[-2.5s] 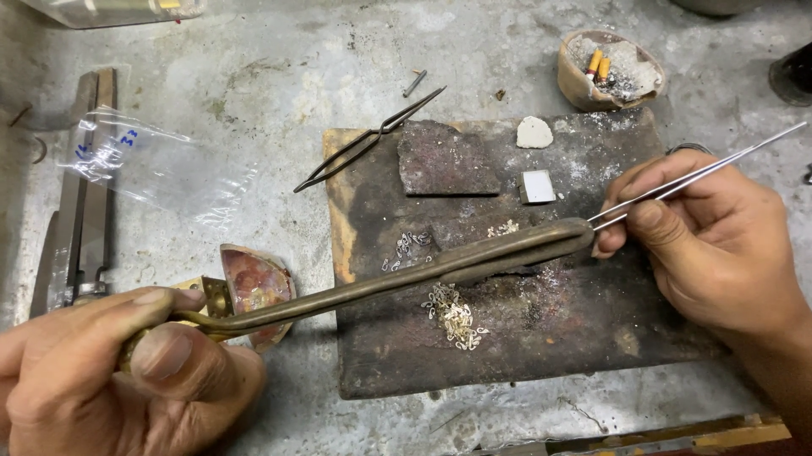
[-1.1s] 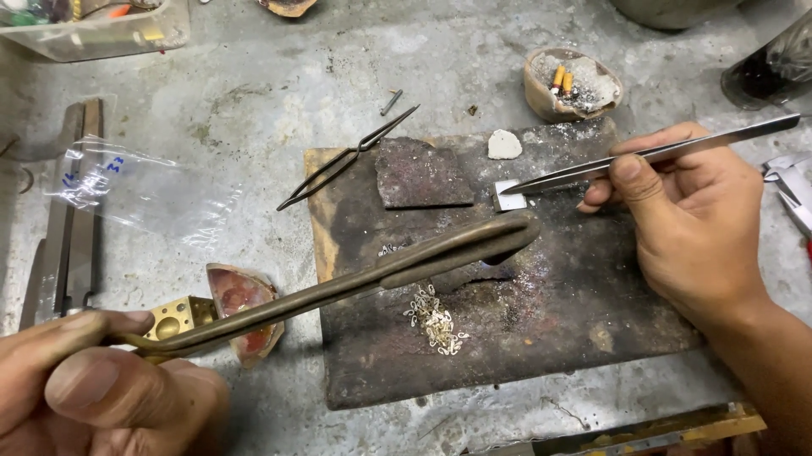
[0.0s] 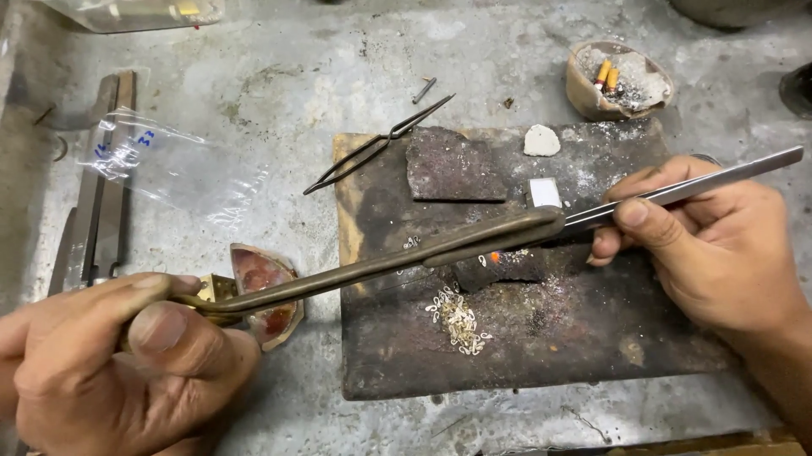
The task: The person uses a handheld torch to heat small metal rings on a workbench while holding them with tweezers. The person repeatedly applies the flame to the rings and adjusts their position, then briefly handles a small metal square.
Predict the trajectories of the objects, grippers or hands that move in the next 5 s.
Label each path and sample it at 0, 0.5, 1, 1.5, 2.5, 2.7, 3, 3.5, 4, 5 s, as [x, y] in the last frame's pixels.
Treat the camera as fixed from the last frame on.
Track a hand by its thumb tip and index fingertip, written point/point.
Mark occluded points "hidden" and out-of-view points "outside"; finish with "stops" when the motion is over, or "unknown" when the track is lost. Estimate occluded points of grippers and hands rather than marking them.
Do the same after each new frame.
brass handheld gas torch: [349, 274] [355, 276] [353, 272] [328, 248] [327, 254] [326, 255] [320, 247] [324, 270] [336, 278] [350, 282]
long steel tweezers: [660, 198] [663, 196] [665, 196] [696, 200] [710, 181] [711, 180] [702, 260] [558, 357] [548, 357] [538, 351]
left hand: [147, 291]/[157, 288] [156, 300]/[149, 295] [148, 297]/[150, 289] [112, 281]/[140, 282] [78, 292]/[126, 285] [79, 294]/[123, 284] [105, 274]/[129, 295] [110, 301]/[140, 321] [169, 282]/[180, 295] [137, 299]/[128, 293]
right hand: [621, 209]/[614, 207] [620, 209]/[616, 208] [623, 206]/[618, 206] [694, 189]/[709, 194] [666, 174]/[669, 189] [671, 172]/[672, 190] [683, 277]/[685, 254] [602, 419]/[581, 359] [575, 406]/[571, 369] [562, 393]/[559, 367]

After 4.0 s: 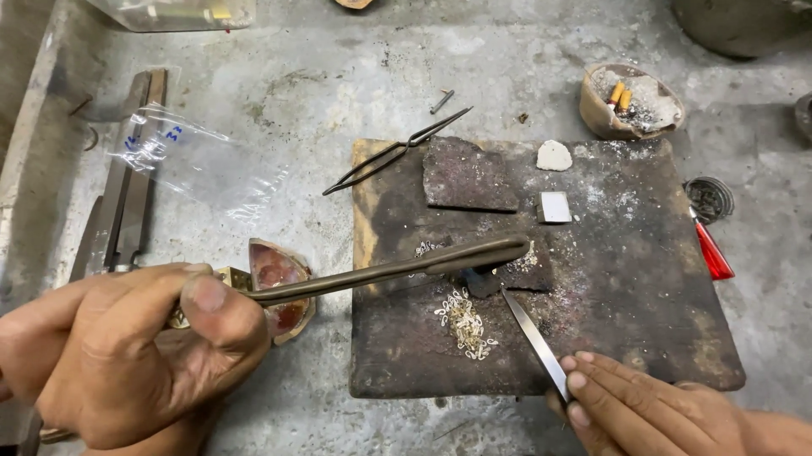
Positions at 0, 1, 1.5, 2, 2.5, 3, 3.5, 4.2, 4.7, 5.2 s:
brass handheld gas torch: [355, 277] [369, 282] [360, 266] [369, 278] [371, 277] [371, 276] [369, 269] [372, 280] stops
left hand: [200, 272]/[209, 284] [172, 285]/[162, 279] [174, 261]/[186, 280] [157, 276]/[161, 283] [160, 276]/[161, 278] [166, 274]/[171, 278] [174, 267]/[169, 270] [173, 280]/[163, 276] [197, 276]/[178, 279] [193, 281]/[171, 273]
right hand: [579, 418]/[576, 381] [567, 404]/[565, 377] [569, 408]/[566, 378] [568, 400]/[567, 376] [571, 405]/[569, 381] stops

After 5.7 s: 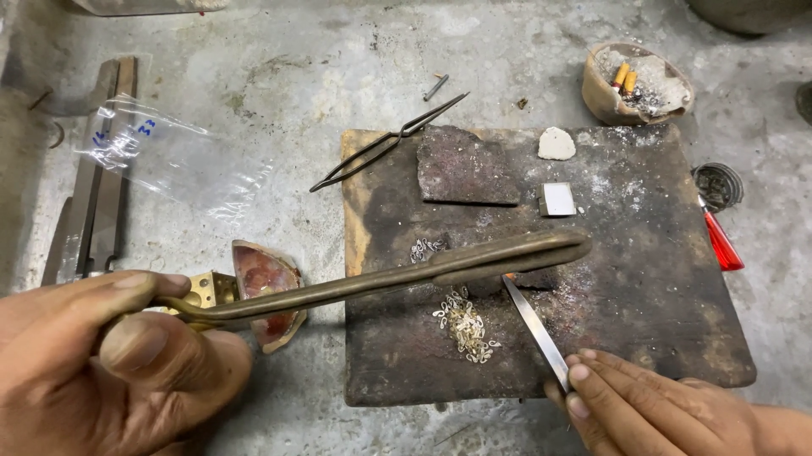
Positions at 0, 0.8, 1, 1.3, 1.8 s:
brass handheld gas torch: [368, 282] [373, 290] [360, 268] [347, 229] [345, 225]
left hand: [157, 288]/[149, 294] [165, 298]/[147, 295] [147, 290]/[134, 282] [109, 267]/[116, 261] [111, 268]/[127, 258]

